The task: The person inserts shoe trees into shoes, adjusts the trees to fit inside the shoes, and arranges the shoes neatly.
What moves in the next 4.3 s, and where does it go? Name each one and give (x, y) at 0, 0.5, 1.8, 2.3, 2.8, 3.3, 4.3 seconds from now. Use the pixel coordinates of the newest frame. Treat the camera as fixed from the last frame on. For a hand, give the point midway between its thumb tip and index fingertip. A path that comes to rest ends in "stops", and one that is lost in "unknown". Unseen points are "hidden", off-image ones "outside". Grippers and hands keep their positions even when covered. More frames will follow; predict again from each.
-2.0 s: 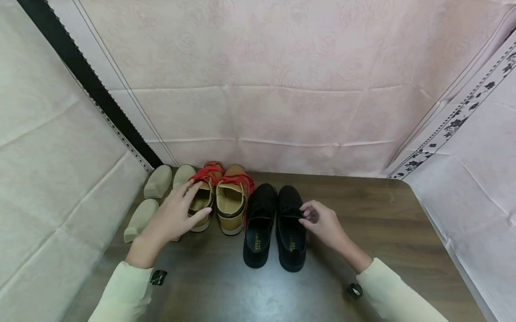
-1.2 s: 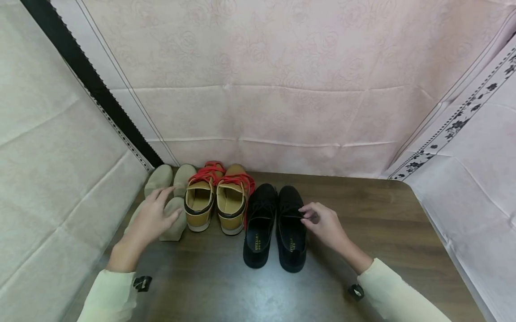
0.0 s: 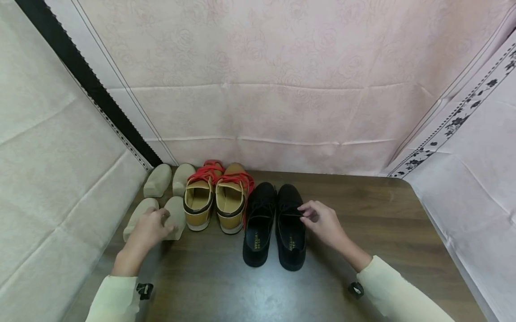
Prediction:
beige shoe tree: (174, 218) (175, 216) (166, 206) (163, 196) (168, 187) (184, 185) (213, 186)
left hand: (170, 222) (172, 223) (155, 213) (153, 205) (157, 196) (170, 193) (198, 192)

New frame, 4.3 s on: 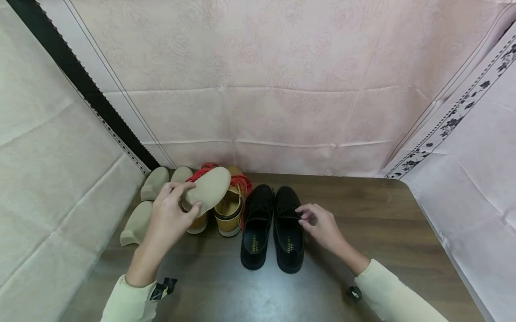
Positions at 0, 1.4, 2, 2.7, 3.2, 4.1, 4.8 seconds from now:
beige shoe tree: (207, 189) (245, 207) (261, 220) (272, 232) (278, 232) (288, 233) (293, 233)
black lace-up shoe: (289, 229) (289, 229) (290, 229) (296, 230) (293, 220) stops
left hand: (195, 195) (233, 205) (251, 215) (266, 224) (274, 225) (287, 226) (293, 228)

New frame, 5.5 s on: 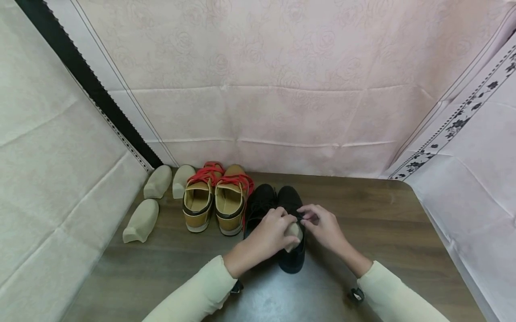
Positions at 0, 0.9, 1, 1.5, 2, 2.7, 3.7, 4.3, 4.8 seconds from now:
black lace-up shoe: (298, 218) (293, 252) (293, 252) (292, 253) (292, 250) (292, 248) (292, 246) stops
left hand: (296, 230) (297, 230) (297, 230) (296, 226) (295, 223) (294, 222) (290, 221) stops

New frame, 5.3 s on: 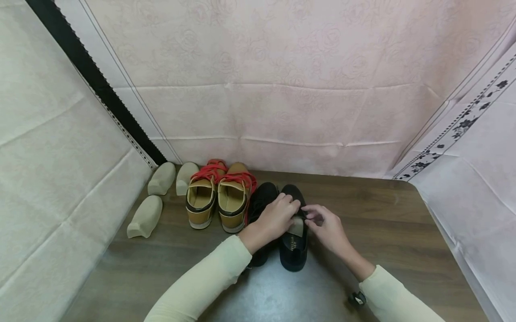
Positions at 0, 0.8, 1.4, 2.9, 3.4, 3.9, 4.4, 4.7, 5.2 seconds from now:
beige shoe tree: (296, 227) (296, 226) (295, 225) (294, 224) (294, 224) (294, 224) (294, 224) (299, 224) (308, 224)
black lace-up shoe: (293, 240) (293, 238) (293, 237) (292, 231) (292, 232) (292, 231) (294, 230) (297, 230) (307, 230)
left hand: (295, 214) (294, 213) (293, 214) (282, 202) (277, 204) (274, 212) (276, 216) (279, 217) (290, 221)
right hand: (302, 215) (302, 215) (303, 215) (293, 251) (292, 255) (293, 256) (295, 255) (300, 255) (309, 255)

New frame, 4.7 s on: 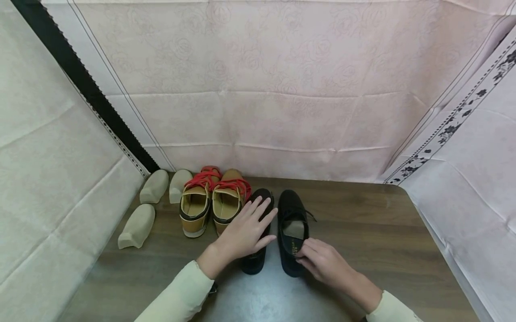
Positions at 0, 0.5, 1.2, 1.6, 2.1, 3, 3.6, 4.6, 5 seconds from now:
beige shoe tree: (294, 229) (303, 229) (314, 227) (321, 224) (333, 220) (350, 217) (364, 216) (385, 213) (388, 213)
black lace-up shoe: (293, 235) (302, 235) (313, 232) (320, 229) (330, 226) (348, 222) (362, 221) (381, 219) (384, 218)
left hand: (274, 223) (285, 226) (294, 226) (299, 224) (304, 222) (315, 221) (317, 220) (335, 225) (339, 227)
right hand: (295, 260) (305, 260) (316, 254) (324, 251) (334, 246) (350, 240) (365, 240) (389, 236) (395, 237)

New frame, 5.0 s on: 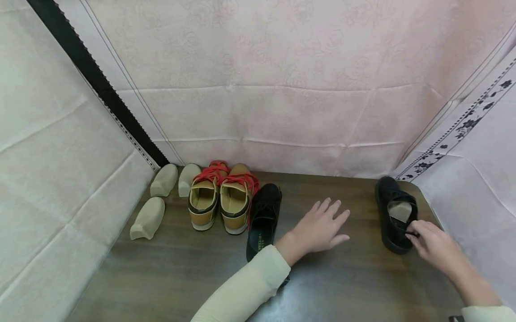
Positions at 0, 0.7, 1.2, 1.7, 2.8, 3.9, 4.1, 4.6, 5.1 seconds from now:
beige shoe tree: (400, 211) (408, 209) stops
black lace-up shoe: (395, 216) (402, 214) stops
right hand: (406, 235) (414, 229) (422, 234) (404, 227) (353, 231) (300, 234) (287, 238) (265, 248) (257, 253)

